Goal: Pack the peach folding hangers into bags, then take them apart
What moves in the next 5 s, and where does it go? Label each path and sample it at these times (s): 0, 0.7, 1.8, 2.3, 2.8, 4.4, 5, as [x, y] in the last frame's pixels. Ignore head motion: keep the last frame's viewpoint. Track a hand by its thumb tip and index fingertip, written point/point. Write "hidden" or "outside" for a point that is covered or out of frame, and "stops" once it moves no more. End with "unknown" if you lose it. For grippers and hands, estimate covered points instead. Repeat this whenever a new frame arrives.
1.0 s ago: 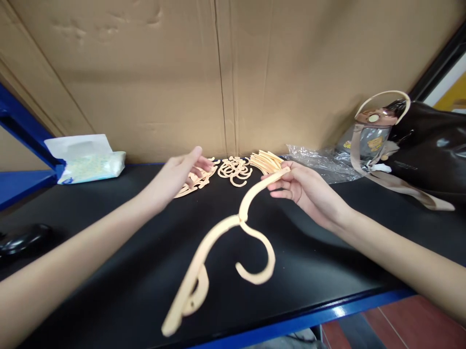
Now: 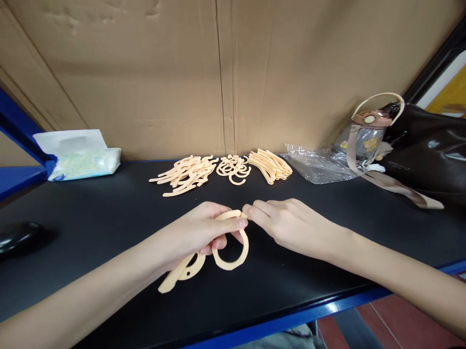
peach curved hanger arm: [245, 213] [263, 148] hidden hidden hidden hidden hidden
peach hanger hook: [237, 254] [199, 242] [224, 231] [236, 244] [230, 158] hidden hidden
peach folding hanger arm: [213, 225] [213, 226] [262, 191] [248, 200] [305, 187] [287, 192] [278, 151]
peach hanger end piece: [180, 272] [215, 257] [345, 264] [372, 296] [398, 256] [232, 176] [200, 157]
left hand: [256, 228]/[242, 238] [230, 199]/[222, 214] [237, 193]/[227, 212] [248, 208]/[244, 224] [234, 155]/[233, 154] [235, 181]/[234, 195] [211, 155]/[205, 157]
right hand: [264, 217]/[252, 222] [267, 144]/[267, 150] [260, 191]/[255, 190] [265, 194]/[257, 197] [281, 159]/[278, 165] [259, 173]/[253, 182] [272, 147]/[276, 156]

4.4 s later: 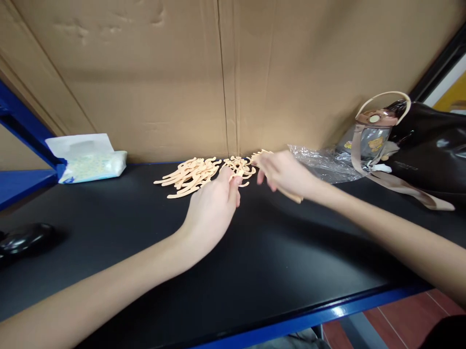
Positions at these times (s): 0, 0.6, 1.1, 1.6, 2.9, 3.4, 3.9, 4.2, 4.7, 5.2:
peach folding hanger arm: [290, 193] [280, 151] hidden hidden hidden hidden hidden hidden hidden hidden
peach hanger end piece: [234, 177] [203, 159] hidden hidden hidden hidden hidden hidden hidden hidden
left hand: [237, 182]/[237, 196] [213, 157]/[208, 158] [273, 222]/[252, 194] unknown
right hand: [261, 175]/[255, 183] [274, 147]/[278, 157] [289, 150]/[289, 153] [284, 177]/[294, 183] [257, 231]/[248, 198] [258, 231]/[249, 200] unknown

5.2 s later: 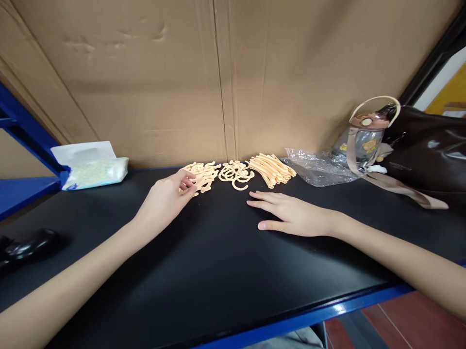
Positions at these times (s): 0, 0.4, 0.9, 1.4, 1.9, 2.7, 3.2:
peach hanger end piece: [191, 184] [231, 214] [243, 231] [252, 245] [249, 249] stops
peach hanger end piece: [187, 197] [187, 197] [187, 197] [187, 197] [193, 195] [201, 200] [208, 199]
left hand: [195, 186]/[194, 182] [224, 219]/[229, 220] [235, 239]/[248, 237] [243, 253]/[253, 253] [202, 198]/[203, 189] [187, 197]/[197, 190] [206, 209]/[205, 210]
right hand: [259, 229]/[248, 204] [264, 224]/[255, 193] [267, 217]/[254, 203] unknown

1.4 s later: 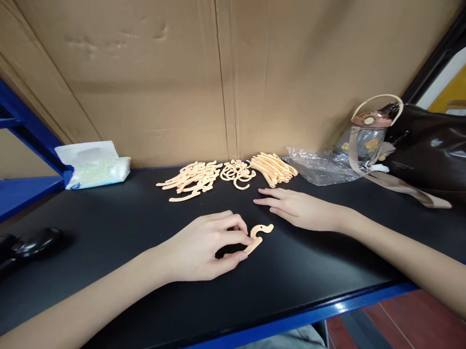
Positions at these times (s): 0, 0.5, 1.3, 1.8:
peach hanger end piece: [189, 196] [195, 194] [203, 199] [210, 197]
left hand: [245, 251]/[255, 252] [204, 197]/[204, 188] [189, 196]/[199, 189] [208, 208]/[207, 209]

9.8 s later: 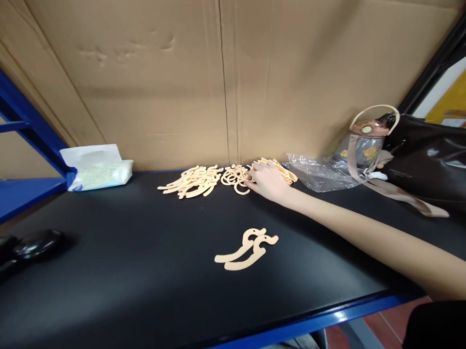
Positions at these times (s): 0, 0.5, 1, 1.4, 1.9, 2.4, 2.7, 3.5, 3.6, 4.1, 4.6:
peach hanger hook: [247, 176] [245, 174] [241, 204] [241, 209] [242, 211] [245, 218] [250, 220] [252, 223] [252, 223] [256, 228] [253, 230]
peach curved hanger arm: hidden hidden hidden hidden hidden hidden hidden [283, 177] [283, 176] [280, 162] [242, 202]
right hand: [248, 180]/[252, 181] [249, 181]/[252, 184] [253, 211]/[255, 213] [252, 215]/[253, 217] [254, 212]/[250, 211] [252, 213]/[250, 212] [273, 177]/[272, 180] [284, 176]/[291, 183] [285, 176]/[290, 183] [295, 162]/[297, 168] [265, 198]/[266, 201]

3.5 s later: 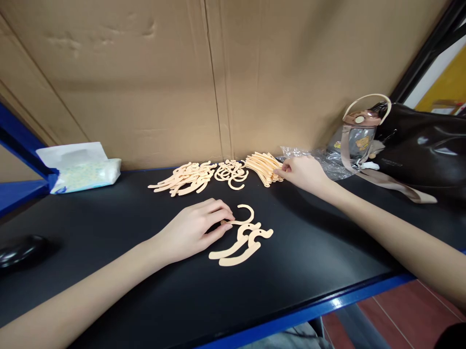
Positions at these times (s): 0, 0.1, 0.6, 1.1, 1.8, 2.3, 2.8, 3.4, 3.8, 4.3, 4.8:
peach curved hanger arm: [277, 171] [277, 170] [273, 155] [235, 197] [242, 207] [244, 207] [243, 208] [243, 208] [242, 208] [236, 207] [236, 204]
peach curved hanger arm: hidden hidden hidden hidden [270, 167] [271, 164] [239, 184] [242, 201] [241, 202] [235, 201] [226, 197]
left hand: [230, 225]/[235, 226] [230, 225]/[235, 226] [232, 229]/[238, 228] [218, 203]/[219, 198] [224, 212]/[227, 209] [224, 211]/[228, 209] [214, 198]/[214, 181] [221, 206]/[225, 199] [223, 212]/[227, 208] [221, 210]/[224, 207] [219, 208]/[215, 204]
right hand: [278, 170]/[285, 176] [279, 170]/[284, 176] [289, 155]/[290, 161] [259, 193]/[260, 196] [268, 169]/[276, 171] [279, 165]/[279, 170] [264, 180]/[263, 182] [263, 199]/[264, 201] [264, 209]/[266, 207] [255, 224]/[248, 223] [253, 226]/[251, 221]

